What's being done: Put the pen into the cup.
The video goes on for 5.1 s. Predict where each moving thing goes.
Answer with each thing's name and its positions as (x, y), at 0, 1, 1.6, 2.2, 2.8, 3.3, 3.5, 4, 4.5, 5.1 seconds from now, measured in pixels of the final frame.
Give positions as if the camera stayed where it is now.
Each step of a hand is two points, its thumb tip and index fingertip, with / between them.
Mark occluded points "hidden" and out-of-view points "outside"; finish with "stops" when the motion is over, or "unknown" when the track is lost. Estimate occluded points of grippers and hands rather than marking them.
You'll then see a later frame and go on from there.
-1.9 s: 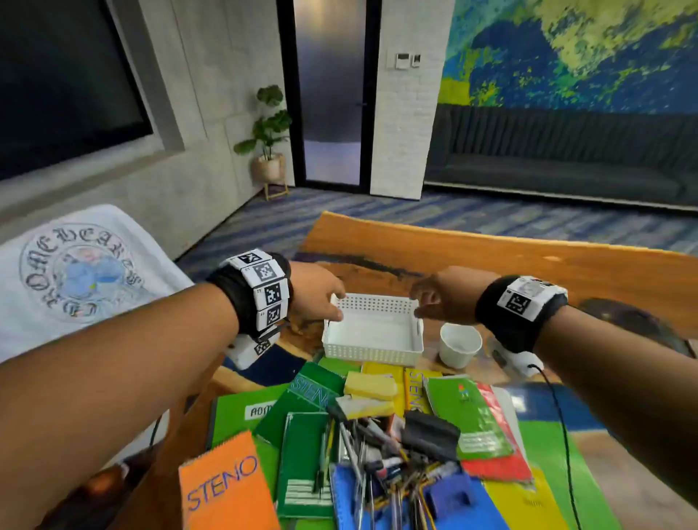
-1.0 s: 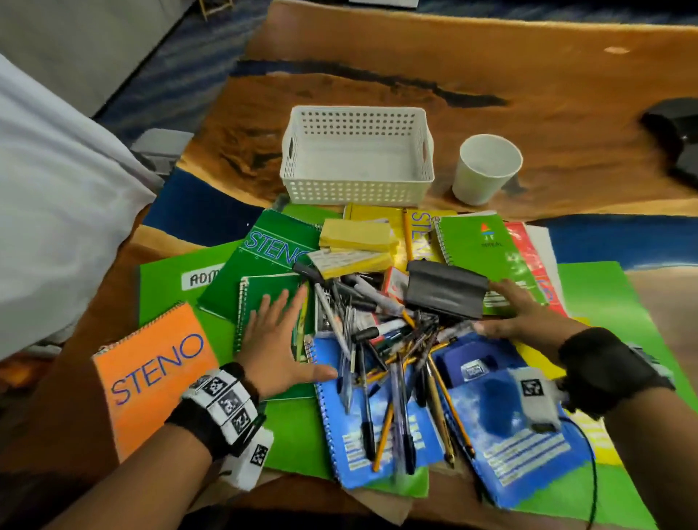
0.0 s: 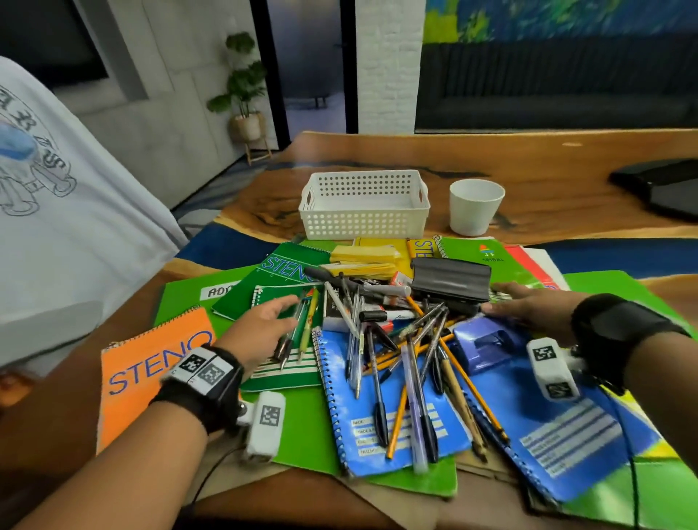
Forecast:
white cup: (474, 207) (474, 207) (474, 207) (467, 191) (494, 246) (479, 270) (491, 266) (495, 268) (490, 270) (487, 272)
clear pen with black ends: (284, 339) (284, 339) (284, 339) (286, 333) (278, 302) (431, 204) (470, 265) (468, 254) (469, 257) (470, 263)
teal green pen: (294, 330) (294, 330) (294, 330) (294, 330) (294, 330) (294, 330) (294, 330) (294, 330) (299, 310) (452, 250)
left hand: (296, 321)/(299, 294) (284, 315)/(298, 299) (311, 315)/(297, 319) (300, 310)/(290, 316) (271, 283)/(272, 269) (407, 203)/(406, 185) (398, 231)/(396, 207) (315, 325)/(300, 321) (313, 306)/(305, 283) (391, 217)/(390, 184)
right hand: (473, 308)/(485, 288) (504, 298)/(498, 289) (494, 221)/(499, 188) (460, 192)/(487, 197) (496, 279)/(503, 200) (487, 302)/(490, 224) (498, 295)/(500, 223) (489, 298)/(511, 228) (490, 298)/(502, 232) (488, 304)/(495, 233)

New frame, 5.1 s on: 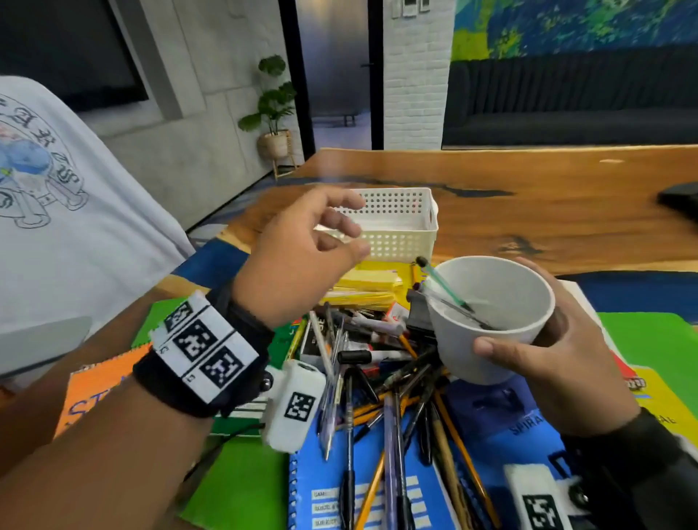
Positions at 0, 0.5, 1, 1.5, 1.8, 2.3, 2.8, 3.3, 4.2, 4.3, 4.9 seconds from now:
lime green pen: (296, 339) (284, 359) (369, 207) (451, 299) (451, 300) (452, 299) (448, 293) (452, 296) (453, 299) (435, 286) (452, 291)
white pen: (321, 345) (321, 345) (321, 345) (321, 345) (321, 348) (296, 324) (472, 293) hidden hidden hidden hidden
clear ballpoint pen: (328, 389) (328, 389) (328, 389) (328, 389) (328, 389) (328, 389) (328, 389) (332, 389) (445, 296) (458, 299) (454, 302)
clear pen with silver tip: (332, 415) (332, 415) (332, 415) (332, 415) (332, 415) (332, 415) (332, 415) (332, 415) (332, 415) (332, 415) (325, 332)
left hand: (368, 246)/(368, 206) (289, 354)/(286, 355) (376, 218)/(361, 189) (349, 323)/(333, 334) (329, 338)/(303, 349) (302, 316)/(304, 290) (404, 232)/(402, 230) (346, 372)/(321, 382) (400, 263)/(409, 239) (376, 262)/(377, 246) (324, 326)/(319, 341)
right hand: (481, 364)/(499, 268) (478, 375)/(495, 268) (480, 352)/(496, 265) (485, 349)/(501, 265) (484, 347)/(498, 265) (487, 349)/(500, 266) (482, 348)/(503, 265) (486, 349)/(502, 265) (484, 349)/(500, 270) (489, 346)/(500, 272) (491, 346)/(505, 267)

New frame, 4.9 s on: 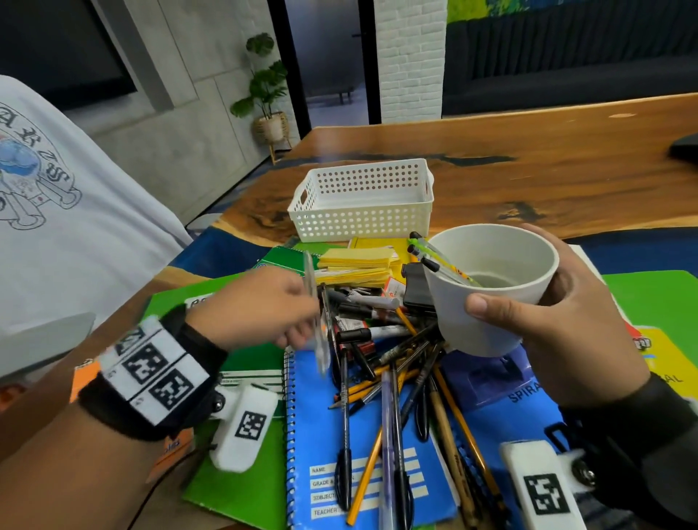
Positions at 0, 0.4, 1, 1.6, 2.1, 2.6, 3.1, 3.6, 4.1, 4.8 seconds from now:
lime green pen: (438, 260) (459, 275) (439, 248) (438, 253) (432, 242) (433, 241) (419, 236) (428, 237) hidden hidden
clear pen with silver tip: (315, 311) (443, 236) hidden hidden hidden hidden hidden hidden hidden hidden
black-capped ballpoint pen: (344, 432) (344, 432) (345, 433) (381, 190) (451, 262) (455, 262) hidden hidden hidden hidden
translucent purple pen: (387, 448) (387, 448) (387, 448) (387, 448) (387, 448) (381, 386) (480, 273) (467, 272) (464, 267) (458, 271)
black-capped ballpoint pen: (400, 450) (400, 450) (400, 450) (400, 450) (400, 450) (400, 450) (400, 450) (405, 456) (366, 191) (457, 254)
black-capped ballpoint pen: (339, 326) (339, 326) (339, 326) (339, 326) (339, 326) (339, 326) (339, 326) (339, 326) (339, 326) (344, 398)
left hand: (315, 306)/(311, 322) (461, 239)/(450, 204) (358, 384)/(319, 394) (368, 176)/(371, 177) (392, 341)/(359, 350) (386, 340)/(372, 358) (449, 257)/(454, 208) (416, 409)/(374, 428) (349, 179)/(365, 189) (350, 352)/(317, 375)

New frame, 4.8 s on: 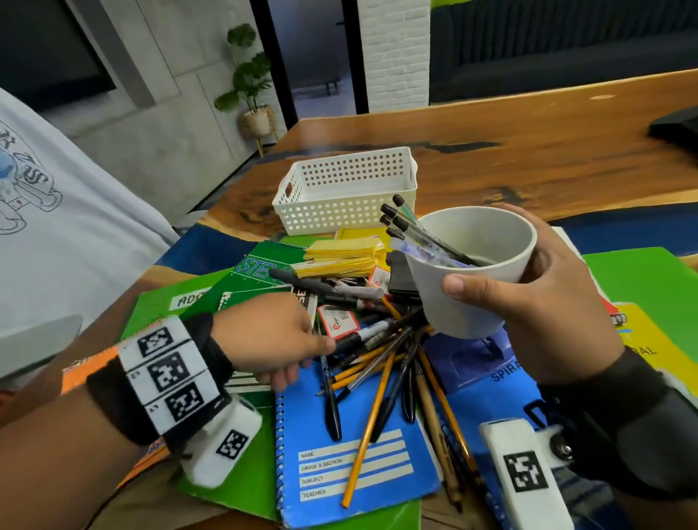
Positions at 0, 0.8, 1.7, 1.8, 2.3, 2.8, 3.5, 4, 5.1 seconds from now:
white cup: (469, 270) (465, 271) (452, 280) (440, 293) (512, 254) (490, 262) (478, 266) (487, 263) (472, 273)
teal green pen: (408, 212) (403, 215) (463, 193) (470, 190) (508, 177) (485, 181) (462, 185) (473, 186) (448, 195)
lime green pen: hidden hidden (394, 198) (411, 198) (488, 181) (470, 189) (445, 197) (455, 196) (430, 202)
white pen: hidden hidden hidden hidden (546, 196) (521, 206) (507, 210) (516, 207) (495, 216)
translucent purple pen: (431, 255) (421, 256) (426, 241) (422, 253) (473, 196) (455, 208) (438, 219) (446, 213) (427, 229)
black-capped ballpoint pen: (327, 385) (292, 238) hidden hidden hidden hidden hidden hidden hidden
clear pen with black tip: (373, 366) (373, 366) (373, 365) (373, 365) (373, 364) (359, 323) hidden hidden hidden
black ballpoint pen: (395, 388) (395, 388) (395, 388) (395, 388) (395, 388) (395, 388) (395, 388) (398, 390) (406, 219)
left hand: (334, 341)/(303, 365) (308, 253)/(303, 247) (445, 211)/(430, 184) (448, 201)/(451, 205) (394, 338)/(380, 341) (370, 297)/(372, 303) (387, 258)/(365, 283) (414, 384)/(393, 384) (315, 217)/(316, 224)
right hand: (449, 297)/(473, 218) (449, 292)/(475, 215) (447, 312)/(453, 220) (437, 329)/(443, 227) (507, 244)/(509, 196) (485, 260)/(490, 208) (483, 279)/(480, 210) (485, 262)/(485, 210) (470, 287)/(468, 215)

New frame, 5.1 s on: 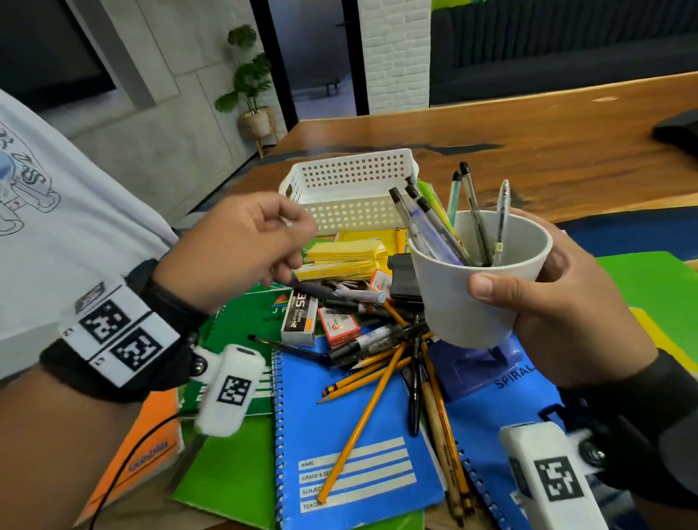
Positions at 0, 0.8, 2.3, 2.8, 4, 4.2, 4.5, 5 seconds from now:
white cup: (478, 279) (473, 281) (508, 264) (468, 284) (265, 287) (261, 291) (274, 298) (276, 306)
teal green pen: (454, 199) (449, 203) (497, 182) (452, 200) hidden hidden hidden hidden
lime green pen: (435, 205) (432, 212) (478, 182) (434, 205) (224, 224) (220, 224) (237, 227) (239, 223)
white pen: (502, 221) (494, 225) (538, 205) (494, 224) hidden hidden hidden hidden
translucent purple pen: (433, 234) (428, 236) (467, 208) (433, 241) (223, 249) (219, 254) (234, 257) (241, 263)
slim black-capped pen: (290, 350) (274, 290) hidden hidden hidden hidden hidden hidden
dark ballpoint pen: hidden (381, 342) (391, 312) (381, 151) hidden hidden hidden hidden
black-capped ballpoint pen: (414, 388) (414, 388) (414, 388) (414, 388) (425, 388) (426, 386) (431, 354) (301, 163)
left hand: (317, 220)/(318, 227) (255, 273)/(254, 261) (379, 332)/(370, 331) (410, 204)/(404, 183) (280, 311)/(277, 254) (276, 319)/(277, 258) (278, 323)/(288, 259) (282, 324)/(293, 258)
right hand: (477, 294)/(473, 219) (478, 287)/(470, 219) (500, 260)/(502, 210) (466, 295)/(465, 224) (397, 327)/(417, 323) (398, 329)/(416, 321) (394, 313)/(401, 300) (318, 120)/(335, 54)

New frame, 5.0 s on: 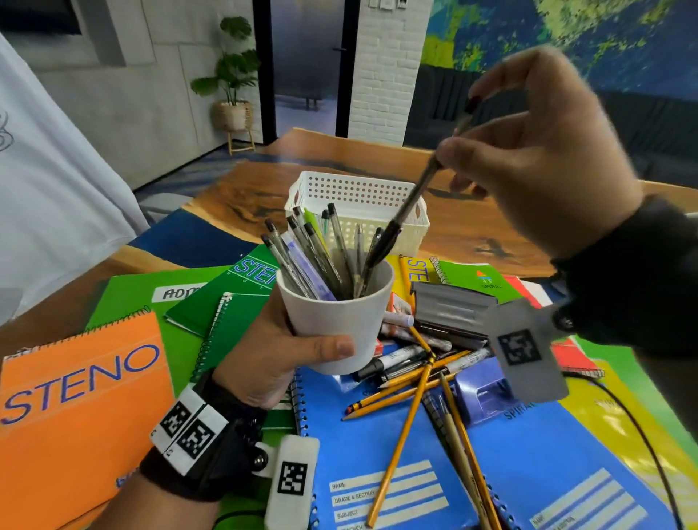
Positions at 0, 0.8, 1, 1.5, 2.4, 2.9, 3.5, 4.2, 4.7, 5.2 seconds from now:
white cup: (337, 317) (333, 315) (332, 317) (334, 318) (335, 317) (332, 317) (224, 274) (264, 283) (264, 284) (293, 292)
lime green pen: (314, 227) (314, 232) (314, 235) (316, 236) (317, 236) (316, 234) (187, 210) (237, 217) (239, 217) (278, 214)
translucent purple pen: (308, 268) (302, 266) (303, 265) (304, 266) (305, 268) (305, 267) (180, 233) (225, 240) (228, 240) (260, 243)
black-capped ballpoint pen: (418, 188) (386, 264) (387, 264) (390, 266) (389, 265) hidden hidden hidden hidden hidden
tan wooden pen: (464, 470) (464, 470) (464, 470) (466, 475) (452, 365) (395, 195) (256, 221) (296, 237) (298, 235) (335, 238)
left hand: (358, 338)/(349, 271) (357, 350)/(346, 277) (354, 354)/(345, 281) (349, 350)/(348, 283) (355, 351)/(347, 280) (354, 353)/(345, 278) (266, 276)/(212, 240) (298, 295)/(251, 246) (299, 297)/(253, 244) (318, 312)/(295, 254)
right hand: (444, 154)/(475, 103) (457, 442)/(434, 453) (457, 426)/(436, 442) (454, 427)/(427, 447) (441, 345)/(436, 348) (388, 231)/(407, 132) (386, 274)/(382, 264) (358, 330)/(337, 305) (395, 291)/(377, 281) (401, 273)/(388, 251)

